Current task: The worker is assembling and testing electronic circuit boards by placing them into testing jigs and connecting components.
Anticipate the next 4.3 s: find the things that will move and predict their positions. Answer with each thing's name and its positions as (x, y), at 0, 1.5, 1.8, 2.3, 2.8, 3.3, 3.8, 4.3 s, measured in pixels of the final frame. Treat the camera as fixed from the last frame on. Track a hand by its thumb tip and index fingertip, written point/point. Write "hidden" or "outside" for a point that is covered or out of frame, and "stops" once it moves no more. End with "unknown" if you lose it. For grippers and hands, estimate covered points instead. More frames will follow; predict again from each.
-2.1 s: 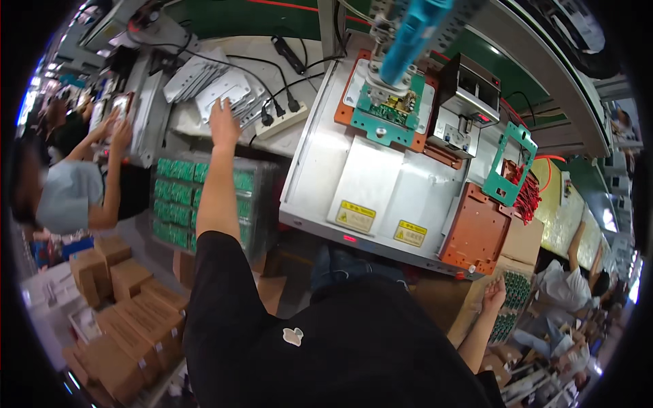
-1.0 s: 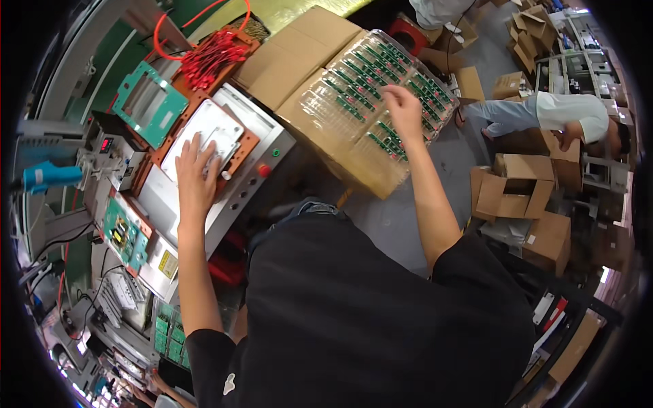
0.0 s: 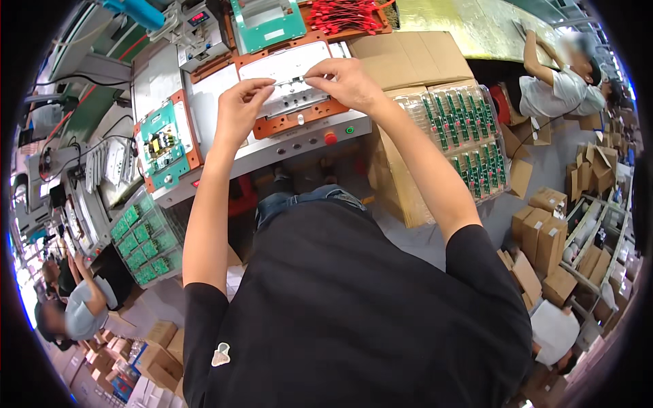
narrow green circuit board: (291, 81) (292, 96) stops
teal hinged jig lid: (266, 17) (292, 82) (290, 83) (283, 79) stops
power board with yellow transformer: hidden hidden hidden (130, 209) (157, 197) (162, 212) (290, 77) (262, 20)
left hand: (271, 90)/(272, 83) (294, 129)/(287, 120) (300, 120)/(301, 113) (189, 147)/(186, 142) (170, 194)/(158, 198) (176, 186)/(185, 186) (290, 96)/(283, 78) (261, 107)/(253, 93)
right hand: (310, 81)/(309, 77) (330, 124)/(316, 116) (331, 122)/(316, 114) (367, 122)/(353, 127) (297, 158)/(280, 165) (208, 194)/(173, 188) (329, 94)/(329, 73) (315, 137)/(319, 134)

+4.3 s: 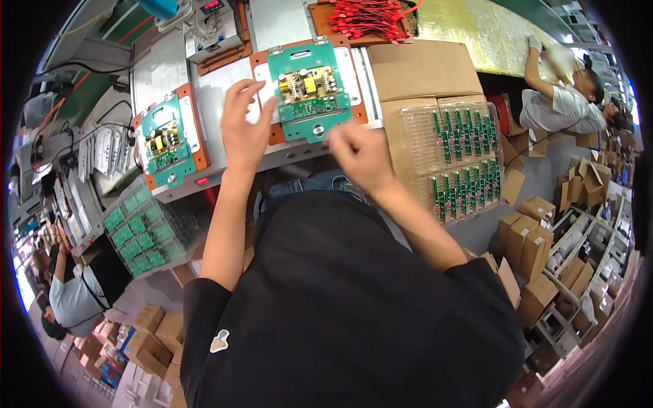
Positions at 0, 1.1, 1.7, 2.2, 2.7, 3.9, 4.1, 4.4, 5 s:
teal hinged jig lid: (166, 143) (166, 143) (168, 92) (155, 66) stops
white housing with circuit boards: (164, 139) (164, 139) (164, 139) (216, 108) (202, 168) (280, 130) (283, 119) (280, 119) (248, 122)
red connector wire: hidden hidden hidden hidden hidden (393, 69) (394, 81) (360, 102) (336, 119)
left hand: (273, 101)/(265, 86) (248, 150)/(231, 138) (197, 87)/(189, 85) (183, 136)/(185, 131) (214, 194)/(214, 157) (222, 159)/(240, 127) (229, 140)/(243, 112) (237, 131)/(243, 107) (242, 152)/(227, 126)
right hand: (323, 136)/(327, 134) (306, 163)/(305, 161) (281, 167)/(278, 162) (243, 65)/(242, 65) (256, 114)/(259, 105) (379, 65)/(367, 42) (370, 75)/(354, 75) (359, 111)/(361, 107) (321, 122)/(323, 116)

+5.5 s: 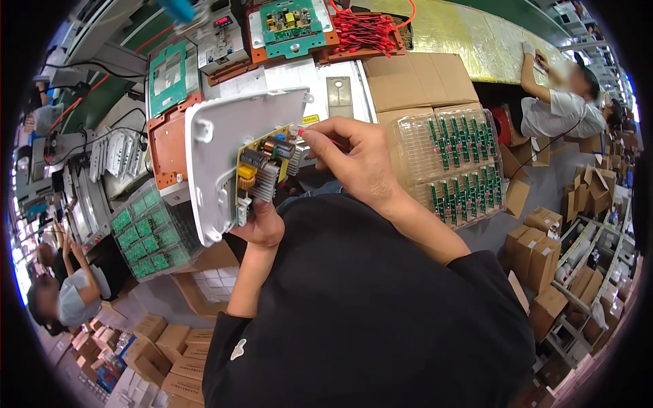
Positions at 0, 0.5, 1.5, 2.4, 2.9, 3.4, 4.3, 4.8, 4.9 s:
white housing with circuit boards: (247, 161) (279, 159) (454, 10) stops
red connector wire: (324, 138) (310, 135) hidden hidden hidden hidden hidden hidden hidden
white plastic housing: hidden hidden (113, 143) (181, 143) (202, 129) (186, 129) (177, 136) stops
narrow green circuit board: (439, 145) (439, 145) hidden hidden hidden (446, 138) (200, 136) (194, 149) (184, 154)
left hand: (263, 191)/(220, 174) (262, 179)/(249, 158) (190, 147)/(193, 142) (204, 179)/(198, 161) (214, 150)/(223, 137) (195, 152)/(199, 139) (219, 132)/(219, 122) (232, 150)/(228, 134) (237, 159)/(225, 144)
right hand: (307, 137)/(305, 135) (302, 134)/(303, 140) (488, 72)/(481, 67) (459, 167)/(460, 159) (436, 172)/(434, 166) (446, 144)/(447, 141) (251, 119)/(247, 112) (267, 131)/(256, 122) (252, 98)/(243, 87)

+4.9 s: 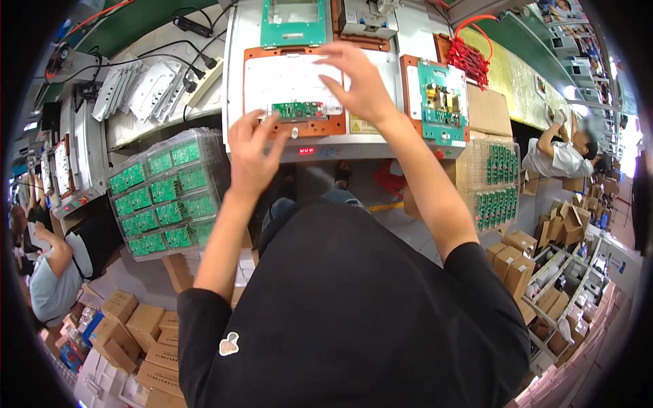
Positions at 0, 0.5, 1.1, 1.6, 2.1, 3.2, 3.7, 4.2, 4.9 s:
teal hinged jig lid: (294, 18) (292, 17) (290, 85) (287, 95) stops
power board with yellow transformer: hidden (156, 163) (156, 163) (156, 163) (214, 172) (289, 88) (268, 30) stops
left hand: (282, 135)/(275, 116) (299, 136)/(293, 131) (285, 131)/(281, 123) (187, 158)/(169, 154) (193, 145)/(201, 131) (279, 99)/(276, 83) (230, 154)/(215, 130) (213, 160)/(196, 135) (382, 137)/(369, 131)
right hand: (322, 76)/(318, 63) outside (317, 136)/(300, 128) (373, 133)/(362, 127) (272, 172)/(242, 164) (303, 97)/(302, 77) (368, 125)/(366, 112) (367, 163)/(365, 154) (448, 155)/(448, 149)

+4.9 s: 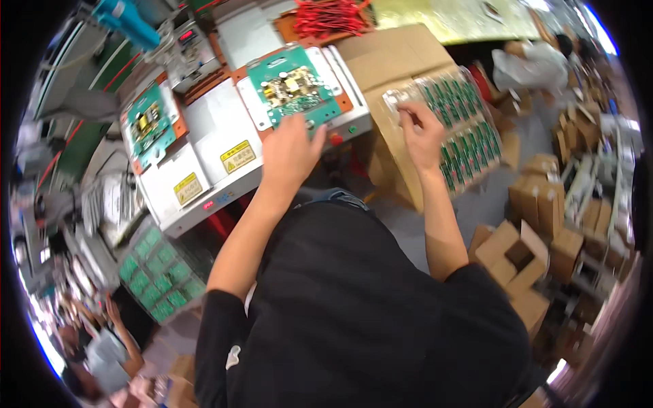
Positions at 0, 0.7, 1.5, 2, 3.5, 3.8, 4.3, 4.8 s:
white plastic housing: (289, 84) (289, 84) (302, 71) (346, 75) (298, 143) (282, 155) (288, 134) (281, 125)
narrow green circuit board: (298, 104) (298, 104) (328, 104) (343, 105) (306, 174) (294, 183) (298, 157) (293, 149)
teal hinged jig lid: (292, 89) (317, 79) (298, 18) stops
power board with yellow transformer: (289, 85) (289, 85) (309, 66) (344, 78) (297, 150) (282, 161) (292, 134) (284, 125)
left hand: (319, 130)/(303, 130) (340, 112)/(332, 101) (366, 65)/(364, 59) (326, 139)/(311, 122) (290, 169)/(268, 151) (281, 181)/(258, 166) (303, 133)/(283, 118) (290, 128)/(271, 115)
right hand: (405, 113)/(402, 107) (397, 88)/(392, 85) (316, 45)/(312, 42) (340, 50)/(336, 45) (351, 39)/(348, 35) (353, 31)/(353, 26) (369, 0)/outside outside

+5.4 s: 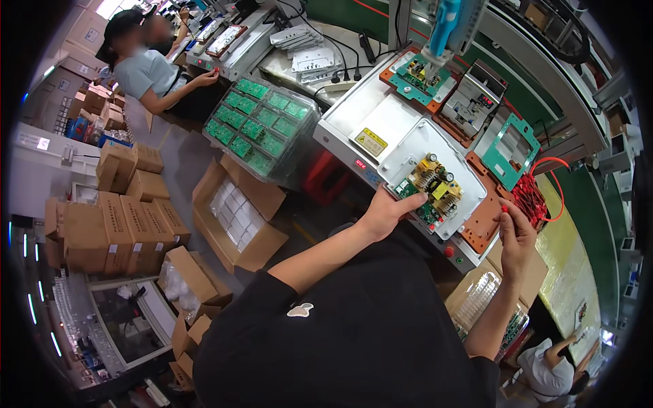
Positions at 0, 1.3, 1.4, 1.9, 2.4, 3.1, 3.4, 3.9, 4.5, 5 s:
white plastic housing: (434, 178) (406, 172) (401, 173) (399, 174) (435, 205) (525, 279) (563, 232) stops
narrow green circuit board: (418, 202) (390, 205) (397, 210) (376, 198) (412, 217) hidden hidden hidden hidden hidden
power board with yellow transformer: (437, 186) (411, 179) (406, 182) (404, 179) (448, 211) (526, 281) (564, 241) (564, 241) (564, 241) hidden
red connector wire: (505, 211) (444, 196) (442, 199) (459, 196) (485, 233) (535, 308) hidden hidden hidden hidden
left hand: (424, 197)/(425, 173) (406, 210)/(405, 182) (407, 208)/(406, 186) (378, 188)/(380, 159) (386, 219)/(399, 206) (405, 213)/(409, 216) (376, 209)/(383, 207) (309, 113)/(313, 108) (268, 115)/(266, 109) (327, 83)/(329, 75)
right hand: (504, 214)/(502, 200) (444, 201)/(448, 194) (445, 206)/(447, 198) (434, 234)/(434, 212) (442, 255)/(440, 238) (511, 312)/(512, 304) (537, 269)/(539, 266) (490, 301)/(493, 293) (474, 245)/(461, 246) (439, 263)/(431, 265)

